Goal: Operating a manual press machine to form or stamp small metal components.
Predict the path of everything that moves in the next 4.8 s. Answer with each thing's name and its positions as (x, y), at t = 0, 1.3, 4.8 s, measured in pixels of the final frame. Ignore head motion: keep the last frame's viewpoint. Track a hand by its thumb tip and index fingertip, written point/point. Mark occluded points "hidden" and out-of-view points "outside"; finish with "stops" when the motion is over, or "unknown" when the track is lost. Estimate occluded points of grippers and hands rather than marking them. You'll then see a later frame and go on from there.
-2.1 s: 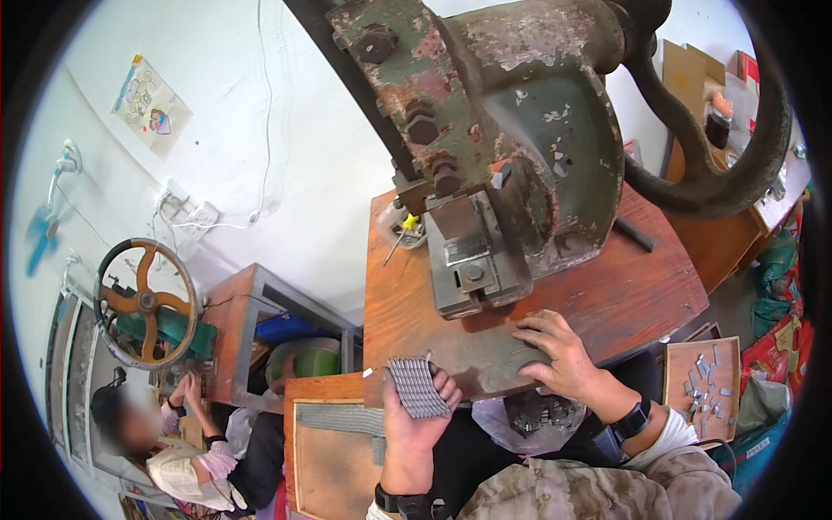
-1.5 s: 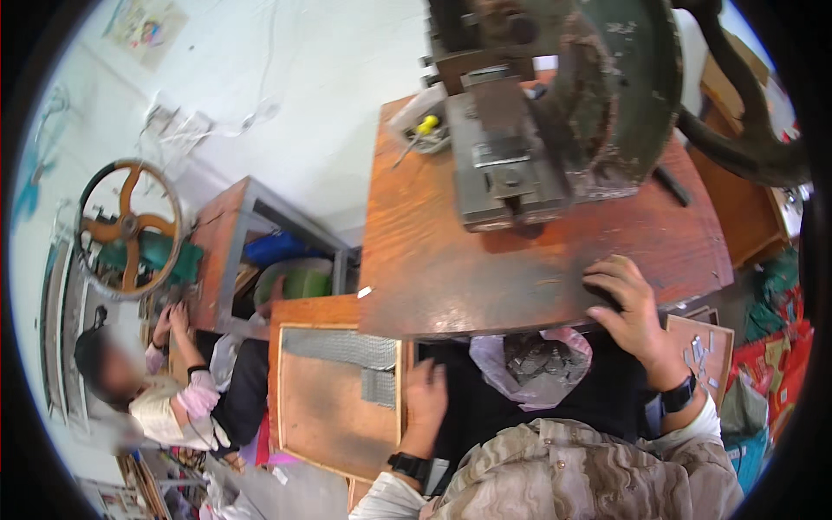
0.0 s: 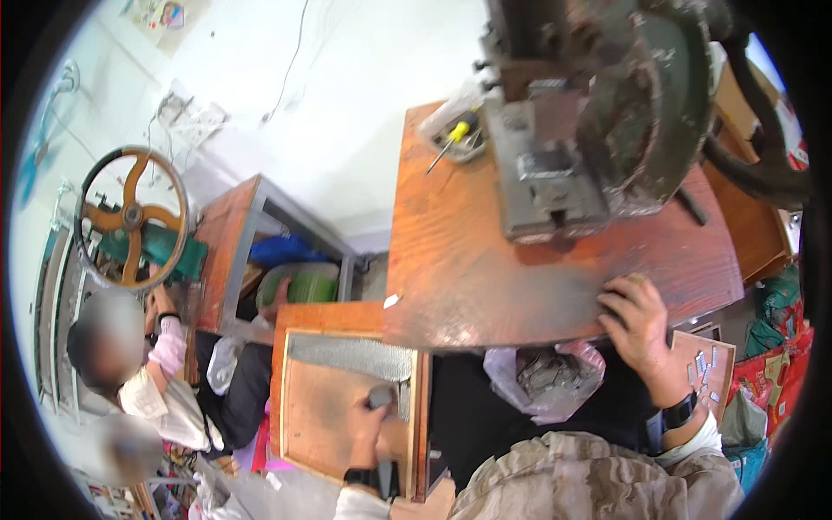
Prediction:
press handwheel: (761, 110) (761, 110) (753, 88)
stack of grey metal strips: (380, 396) (564, 151) (555, 137)
left hand: (388, 409)/(373, 398) (499, 180)/(499, 146) (510, 186)/(506, 165)
right hand: (605, 319)/(607, 299) (593, 261)/(600, 224) unknown

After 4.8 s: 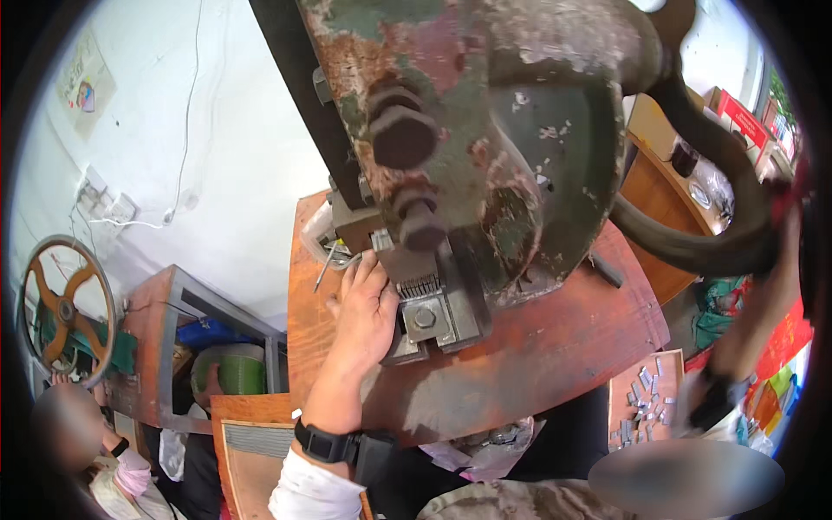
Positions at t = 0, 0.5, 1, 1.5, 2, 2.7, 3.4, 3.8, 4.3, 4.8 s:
press handwheel: (695, 123) (702, 123) (710, 123) (720, 123) (720, 123) (720, 123) (720, 123) (720, 123) (720, 123) hidden
stack of grey metal strips: (415, 282) (420, 267) (390, 308) (421, 387) (420, 390) (425, 383) (396, 456) hidden hidden hidden
left hand: (405, 285)/(404, 259) (445, 274)/(401, 241) (384, 338)/(356, 316) (424, 406)/(394, 371) (429, 406)/(390, 370) (433, 386)/(403, 367) (363, 429)/(409, 443) (416, 445)/(399, 435) (335, 467)/(322, 461) (250, 420)/(237, 420)

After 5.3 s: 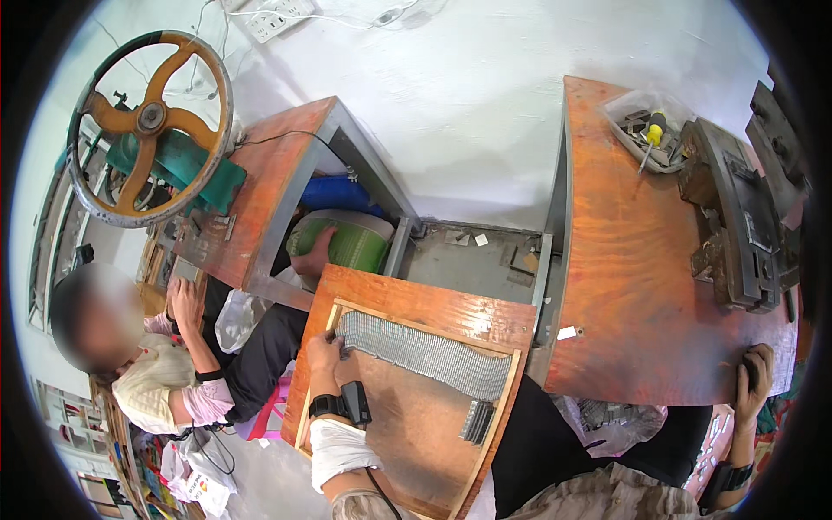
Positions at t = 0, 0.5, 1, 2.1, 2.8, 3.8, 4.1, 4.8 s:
stack of grey metal strips: (477, 421) (477, 421) (477, 421) (472, 429) (478, 413) (452, 405) (460, 411) (682, 346)
small bunch of metal strips: (342, 338) (340, 340) (339, 342) (424, 410) hidden hidden hidden hidden
left hand: (338, 336)/(331, 328) (339, 334)/(330, 329) (337, 339)/(329, 332) (428, 417)/(418, 402) (483, 421)/(464, 403) (453, 419)/(436, 399) (475, 427)/(450, 391) (670, 368)/(691, 312)
right hand: (745, 371)/(749, 361) (749, 370)/(752, 362) (749, 373)/(752, 364) (477, 439)/(466, 419) (554, 440)/(547, 426) (627, 437)/(626, 423) (660, 476)/(661, 461) (667, 376)/(702, 299)

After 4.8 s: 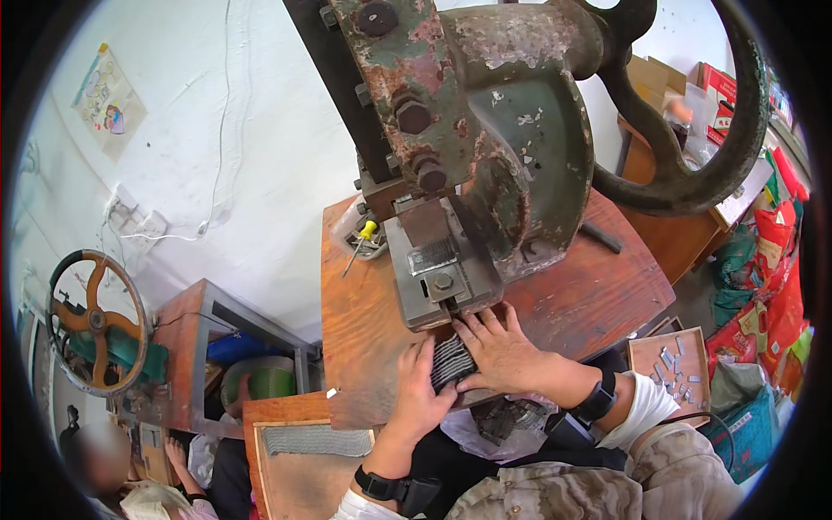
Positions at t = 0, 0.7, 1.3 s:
left hand: (454, 381)/(434, 338) (438, 386)/(404, 339) (440, 386)/(404, 337)
right hand: (462, 387)/(461, 317) (460, 378)/(443, 335) (457, 376)/(441, 335)

